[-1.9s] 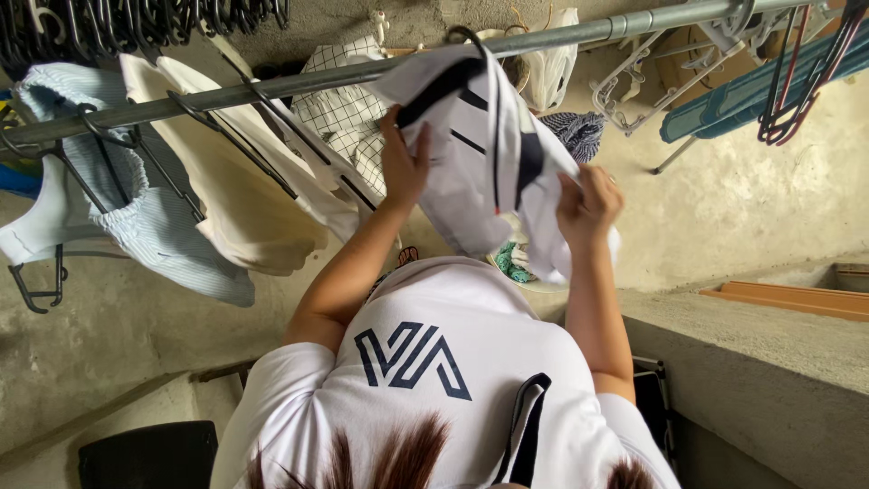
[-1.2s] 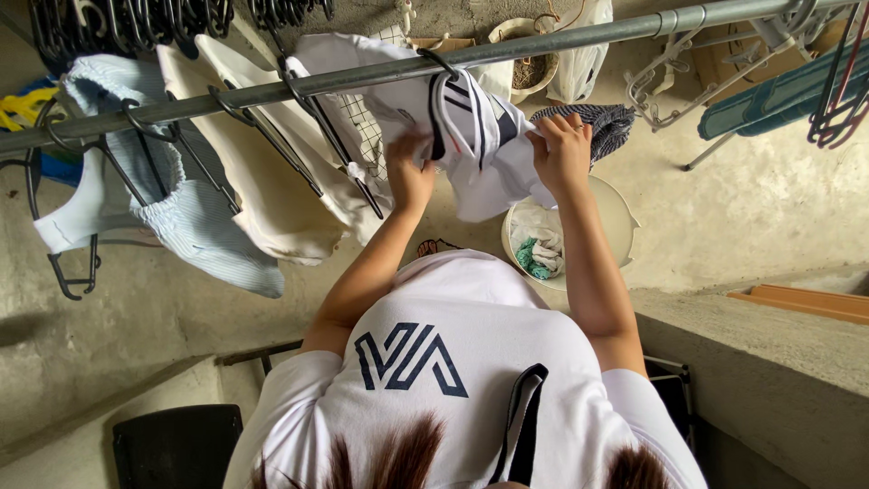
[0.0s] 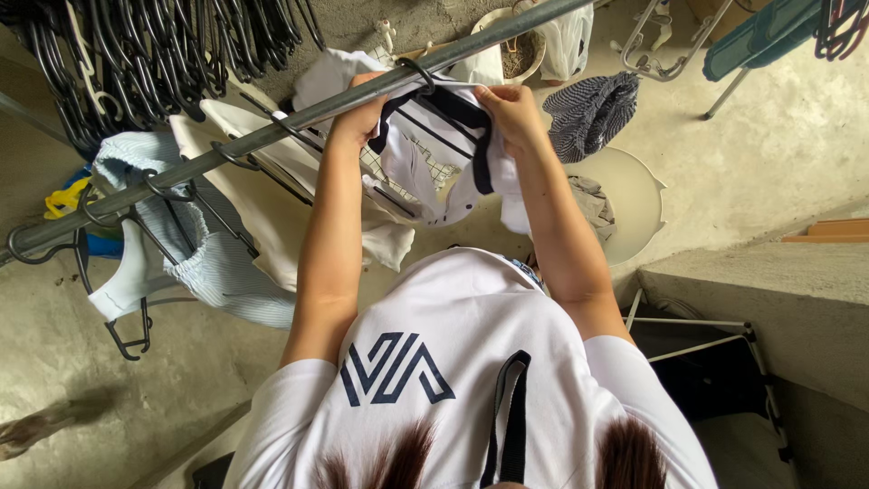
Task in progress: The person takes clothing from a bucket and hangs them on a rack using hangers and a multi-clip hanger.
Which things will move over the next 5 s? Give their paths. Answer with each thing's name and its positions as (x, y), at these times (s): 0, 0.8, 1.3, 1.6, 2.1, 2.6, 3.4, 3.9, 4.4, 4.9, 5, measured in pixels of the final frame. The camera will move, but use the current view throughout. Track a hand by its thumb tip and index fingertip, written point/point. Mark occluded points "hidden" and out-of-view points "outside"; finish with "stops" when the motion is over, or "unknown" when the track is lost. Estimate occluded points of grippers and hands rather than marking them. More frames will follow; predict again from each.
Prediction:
white collared shirt with navy trim: (434, 136) (450, 145) (456, 152) (451, 170) (462, 166) (483, 164) (482, 162) (491, 153) (492, 150) stops
black plastic hanger: (434, 111) (488, 126) stops
left hand: (393, 74)/(394, 96) (402, 162)/(381, 142) (425, 174)/(402, 167) (419, 175)/(402, 168) (446, 204)/(439, 203) (491, 210)/(488, 205) (466, 169)/(460, 174) (477, 183)/(474, 177) (477, 182)/(474, 175) (476, 186)/(484, 179) (478, 186)/(485, 177)
right hand: (478, 86)/(474, 93) (496, 227)/(503, 219) (470, 210)/(472, 214) (452, 191)/(468, 199) (452, 211)/(463, 203) (497, 204)/(500, 198) (494, 207)/(495, 197) (491, 194)/(495, 195) (488, 193)/(491, 189) (481, 191)/(496, 191) (484, 187)/(499, 186)

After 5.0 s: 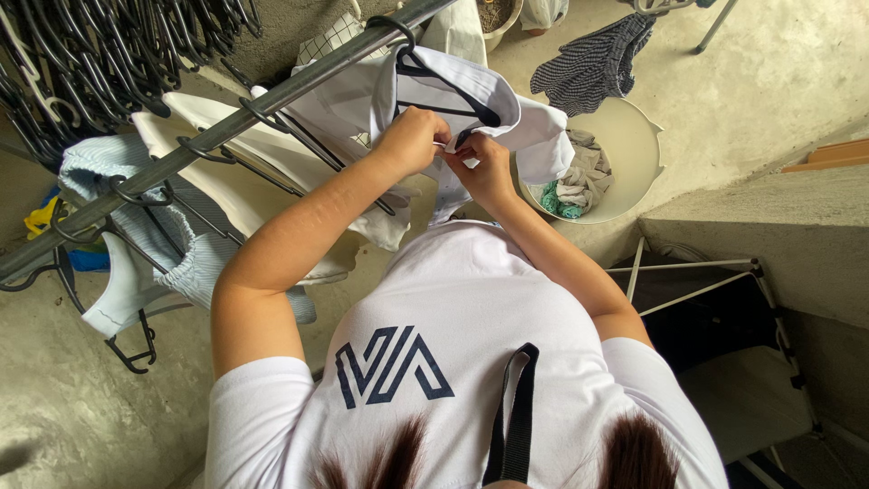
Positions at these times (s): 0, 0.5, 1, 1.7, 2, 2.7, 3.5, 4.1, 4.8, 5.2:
white collared shirt with navy trim: (451, 109) (450, 105) (450, 112) (459, 113) (461, 110) (457, 121) (411, 113) (366, 154) (314, 196) (284, 186)
black plastic hanger: (429, 82) (429, 82) (429, 82) (429, 82) (429, 82) (429, 82) (388, 93) (316, 161) (247, 167) hidden
left hand: (439, 156)/(446, 145) (434, 143)/(436, 130) (441, 152)/(447, 135) (448, 152)/(445, 126) (445, 155)/(445, 130) (440, 161)/(444, 143) (380, 124)/(353, 74) (360, 229)/(358, 224) (281, 267)/(274, 261) (428, 218)/(425, 206)
right hand: (445, 156)/(460, 152) (445, 149)/(455, 145) (447, 156)/(457, 152) (452, 156)/(465, 149) (450, 156)/(464, 153) (462, 180)/(471, 166) (456, 171)/(465, 161) (377, 233)/(392, 227) (396, 276)/(394, 271) (514, 238)/(517, 236)

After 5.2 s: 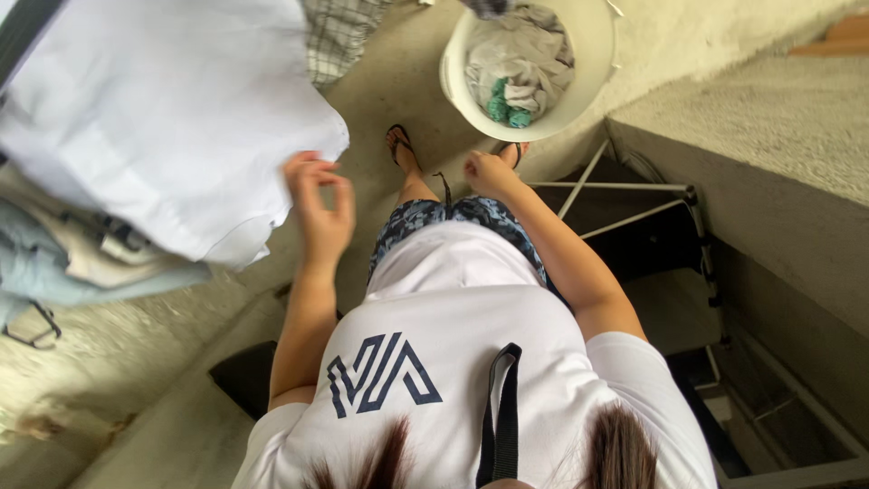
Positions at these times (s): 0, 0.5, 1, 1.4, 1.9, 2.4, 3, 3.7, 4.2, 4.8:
white T-shirt with dark lettering: (513, 57) (513, 57) (509, 44) (539, 28) (503, 39) (484, 85) (423, 190) (434, 212) (387, 134) (371, 226)
left hand: (338, 184)/(330, 172) (484, 138)/(489, 127) (459, 138)/(461, 135) (468, 119)/(472, 120) (472, 64)/(492, 62) (438, 81)/(465, 71) (377, 139)/(407, 117) (396, 171)/(440, 168) (240, 150)/(260, 111) (372, 185)/(370, 177)
right hand: (465, 170)/(469, 167) (521, 92)/(522, 93) (511, 80)/(519, 78) (500, 85)/(503, 90) (463, 133)/(477, 116) (461, 266)/(442, 255) (550, 249)/(510, 221) (501, 179)/(496, 120) (585, 178)/(576, 170) (368, 177)/(338, 158)

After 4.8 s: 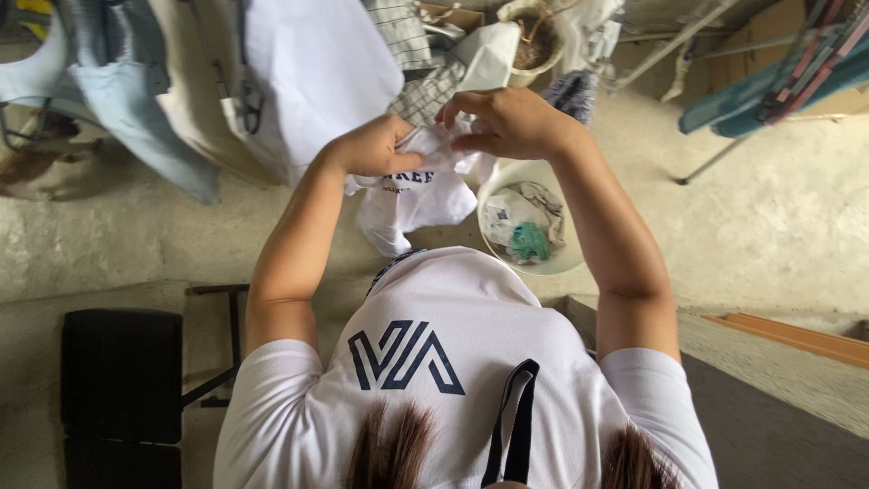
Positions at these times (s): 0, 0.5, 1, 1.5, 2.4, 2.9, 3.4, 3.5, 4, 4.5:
white T-shirt with dark lettering: (418, 183) (469, 158) (485, 135) (450, 115) (413, 90) (449, 66) (490, 103) (493, 101) (485, 37) (441, 37)
black plastic hanger: hidden hidden hidden outside (532, 127) (502, 112) (567, 65) (582, 69) (623, 31) outside
left hand: (423, 166)/(421, 163) (410, 129)/(407, 104) (409, 124)/(422, 106) (428, 177)/(431, 166) (389, 76)/(389, 58) (439, 38)/(461, 28) outside outside outside outside
right hand: (450, 140)/(439, 114) (551, 122)/(550, 118) (517, 105)/(512, 104) outside (552, 129)/(566, 145) (520, 149)/(527, 157) (615, 124)/(616, 134) (636, 137)/(634, 141) (524, 143)/(550, 133) (464, 84)/(476, 72)

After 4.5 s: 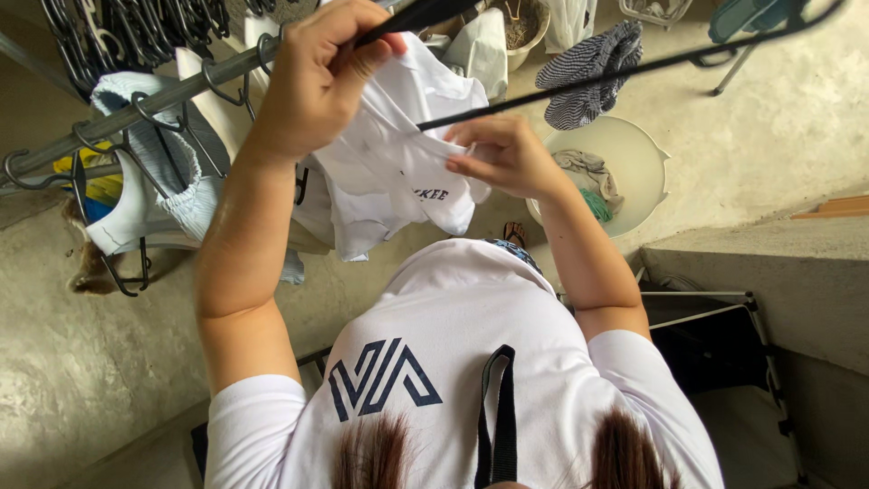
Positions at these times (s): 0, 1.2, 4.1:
white T-shirt with dark lettering: (414, 143) (427, 154) (607, 113)
black plastic hanger: (543, 48) (516, 73) hidden
left hand: (395, 49)/(394, 50) (399, 79)/(391, 75) unknown
right hand: (449, 164)/(457, 149) (473, 154)/(476, 167) (702, 75)/(705, 66)

